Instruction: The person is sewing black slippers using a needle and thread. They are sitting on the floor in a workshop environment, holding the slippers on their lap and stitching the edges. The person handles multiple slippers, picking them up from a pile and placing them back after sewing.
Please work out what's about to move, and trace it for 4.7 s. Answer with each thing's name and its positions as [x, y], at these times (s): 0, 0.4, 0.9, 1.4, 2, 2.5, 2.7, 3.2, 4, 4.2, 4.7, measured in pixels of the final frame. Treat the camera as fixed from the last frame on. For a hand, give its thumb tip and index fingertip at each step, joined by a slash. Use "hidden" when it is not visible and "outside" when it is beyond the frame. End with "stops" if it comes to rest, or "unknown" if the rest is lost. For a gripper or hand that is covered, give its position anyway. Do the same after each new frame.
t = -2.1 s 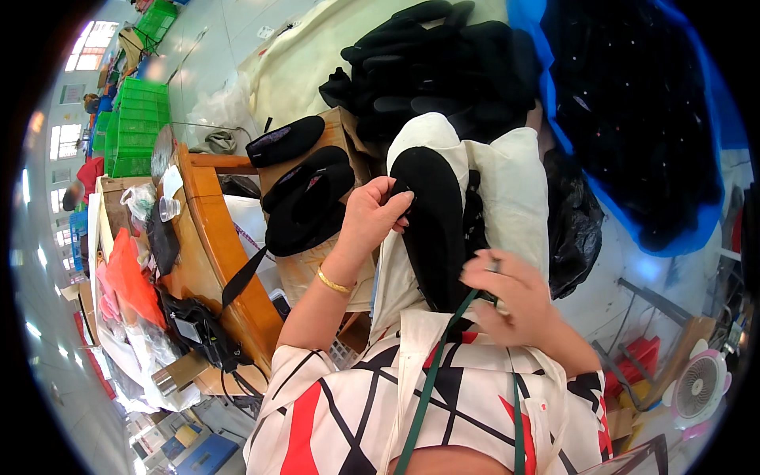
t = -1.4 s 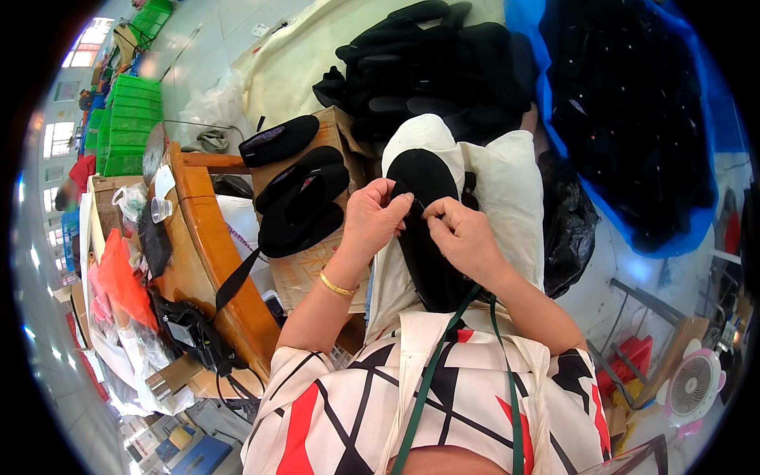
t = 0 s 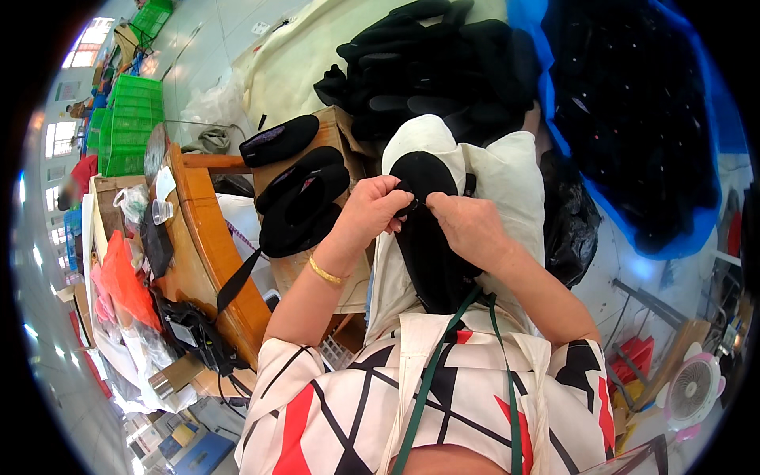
black fabric slipper: [430, 228] [428, 229] [429, 228] [430, 229] [431, 231] [434, 228] [432, 229] [432, 229] [437, 232] [448, 231] [433, 277]
sewing needle with black thread: [422, 202] [422, 201] [422, 202] [414, 193] [435, 154] [591, 155] [475, 171] [460, 168] [418, 187] [457, 199] [469, 267]
left hand: [410, 194]/[409, 203] [410, 194]/[410, 203] [410, 193]/[411, 203] [408, 190]/[412, 198] [414, 193]/[412, 202] [423, 201]/[413, 199] [413, 220]/[402, 198] [413, 212]/[417, 181] [424, 201]/[426, 182] [445, 194]/[448, 172] [459, 243]/[460, 238]
right hand: [438, 211]/[437, 206] [435, 211]/[435, 204] [439, 211]/[436, 204] [423, 201]/[428, 195] [437, 142]/[435, 156] [597, 159]/[597, 159] [492, 183]/[487, 171] [466, 173]/[470, 167] [427, 199]/[424, 222] [461, 207]/[453, 231] [472, 272]/[468, 282]

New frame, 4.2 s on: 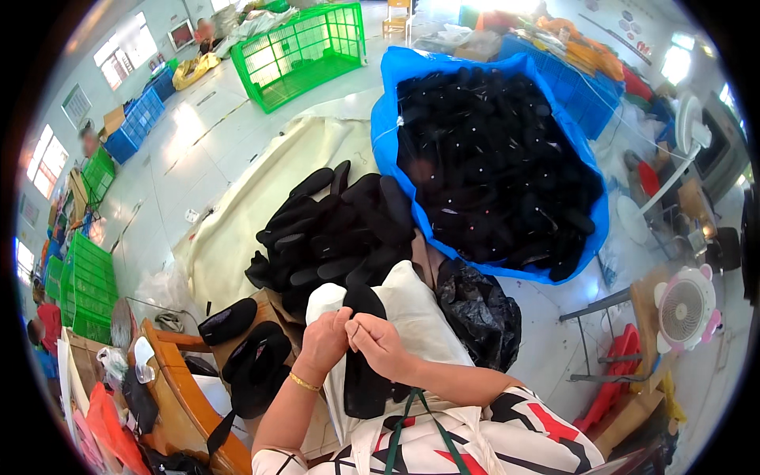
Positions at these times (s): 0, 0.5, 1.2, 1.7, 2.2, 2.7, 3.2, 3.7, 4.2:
black fabric slipper: [366, 351] [375, 392] [384, 390] stops
sewing needle with black thread: [348, 322] [383, 365] [406, 372] [428, 366] [388, 367] [446, 335] [478, 325] [524, 396] [496, 435]
left hand: [354, 327]/[350, 311] [383, 359]/[382, 355] [405, 366]/[394, 373] [389, 364]/[386, 370] [383, 366]/[383, 369] [383, 368]/[383, 372] [395, 365]/[390, 356] [400, 366]/[393, 355] [407, 370]/[401, 374]
right hand: [351, 325]/[356, 343] [386, 367]/[390, 377] [407, 382]/[411, 378] [441, 368]/[437, 364] [398, 366]/[400, 365] [450, 333]/[446, 339] [483, 323]/[480, 326] [562, 388]/[558, 391] [508, 442]/[504, 444]

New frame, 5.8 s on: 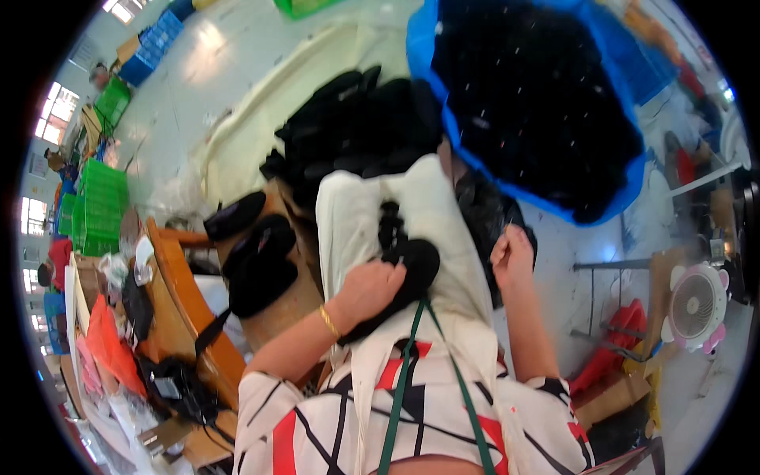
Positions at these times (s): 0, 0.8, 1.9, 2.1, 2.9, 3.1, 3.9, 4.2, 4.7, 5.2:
black fabric slipper: [393, 290] [387, 289] [391, 290] [390, 290] [389, 292] [388, 292] [387, 291] [390, 289] [375, 256] [371, 266]
sewing needle with black thread: [506, 229] [497, 203] [430, 281] [447, 273] [428, 248] [427, 247] [436, 259] [486, 239] [444, 235] [428, 240]
small metal thread snips on a green ribbon: hidden hidden [424, 302] [440, 294] [420, 263] [418, 263] [413, 296] stops
left hand: [397, 278]/[399, 272] [400, 265]/[399, 265] [400, 251]/[398, 252] [399, 252]/[398, 253] [400, 254]/[399, 256] [400, 255]/[399, 257] [408, 280]/[401, 276] [410, 292]/[395, 286] [381, 282]/[380, 276] [386, 274]/[389, 269]
right hand: [512, 226]/[510, 228] [504, 204]/[505, 210] [419, 304]/[438, 296] [453, 299]/[456, 289] [420, 268]/[429, 266] [418, 267]/[427, 266] [441, 271]/[444, 264] [491, 239]/[491, 238] [449, 242]/[446, 240] [409, 258]/[421, 263]

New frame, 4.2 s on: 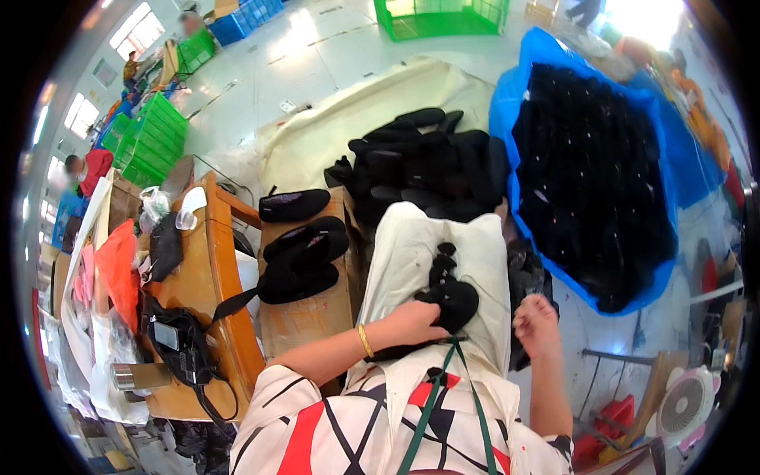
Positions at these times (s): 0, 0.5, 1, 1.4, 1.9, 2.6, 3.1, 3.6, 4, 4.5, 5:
black fabric slipper: [425, 323] [425, 289] [419, 296] [469, 257] hidden hidden hidden hidden hidden hidden hidden
sewing needle with black thread: [522, 302] [490, 288] [475, 289] [518, 267] [490, 271] [456, 275] [468, 280] [445, 305] stops
small black bow with rhinestones: hidden hidden hidden hidden [445, 255] [439, 276] [439, 300] [440, 311] [441, 316] stops
left hand: [443, 331]/[430, 322] [423, 314]/[424, 308] [430, 307]/[433, 304] [418, 281]/[420, 271] [444, 253]/[445, 248] [436, 274]/[432, 273] [432, 301]/[436, 289] [430, 311]/[439, 297] [431, 315]/[440, 301] [432, 320]/[439, 306] [436, 322]/[438, 312]
right hand: [527, 303]/[527, 302] [493, 295]/[489, 293] [456, 299]/[462, 308] [519, 264]/[511, 272] [499, 265]/[492, 270] [451, 282]/[452, 280] [467, 288]/[464, 281] [460, 311]/[452, 305] [455, 314]/[448, 309] [448, 319]/[445, 318] [446, 309]/[446, 310]

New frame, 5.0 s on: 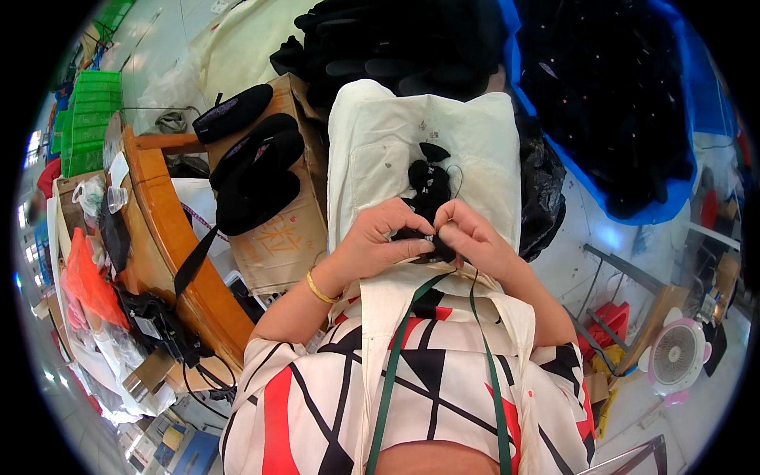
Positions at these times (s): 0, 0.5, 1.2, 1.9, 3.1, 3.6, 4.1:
black fabric slipper: [260, 170] [260, 170] [260, 170] [254, 184] [375, 208] stops
sewing needle with black thread: [438, 232] [424, 222] [613, 171] [432, 193] [452, 152] [459, 191] [399, 199]
small black bow with rhinestones: [432, 242] [415, 228] [378, 206] hidden [420, 134] hidden hidden
left hand: [426, 249]/[428, 235] [425, 244]/[427, 227] [387, 208]/[382, 201] [276, 196]/[266, 187] [403, 230]/[401, 200] [382, 193]/[385, 189] [387, 195]/[384, 186]
right hand: [439, 231]/[438, 229] [433, 237]/[438, 231] [624, 166]/[621, 174] [433, 201]/[436, 198] [449, 164]/[450, 157] [457, 197]/[451, 195] [415, 212]/[413, 207]

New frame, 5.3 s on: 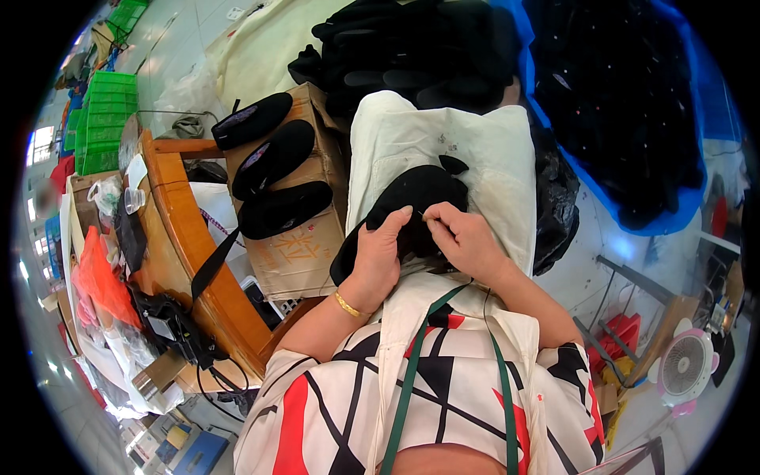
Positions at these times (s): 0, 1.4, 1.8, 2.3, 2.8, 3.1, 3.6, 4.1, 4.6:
black fabric slipper: [397, 218] [438, 196] [449, 200] [446, 197] [445, 195] stops
sewing needle with black thread: [419, 214] [483, 214] [525, 208] [609, 220] [474, 234] [454, 232] [452, 232] [462, 241] [468, 244]
small black bow with rhinestones: hidden [451, 224] [438, 218] [452, 220] [448, 233] [450, 233] [449, 233] [462, 234] [466, 237]
left hand: [408, 210]/[411, 198] [445, 236]/[447, 221] [452, 215]/[444, 227] [454, 226]/[441, 213] [437, 218]/[442, 222] [437, 218]/[442, 222] [438, 218]/[442, 224] [455, 240]/[452, 231] [463, 247]/[459, 239]
right hand: [433, 225]/[431, 218] [499, 204]/[492, 209] [534, 200]/[527, 202] [622, 216]/[617, 218] [481, 241]/[475, 239] [465, 243]/[460, 238] [465, 243]/[459, 238] [464, 246]/[459, 244] [469, 246]/[464, 245]

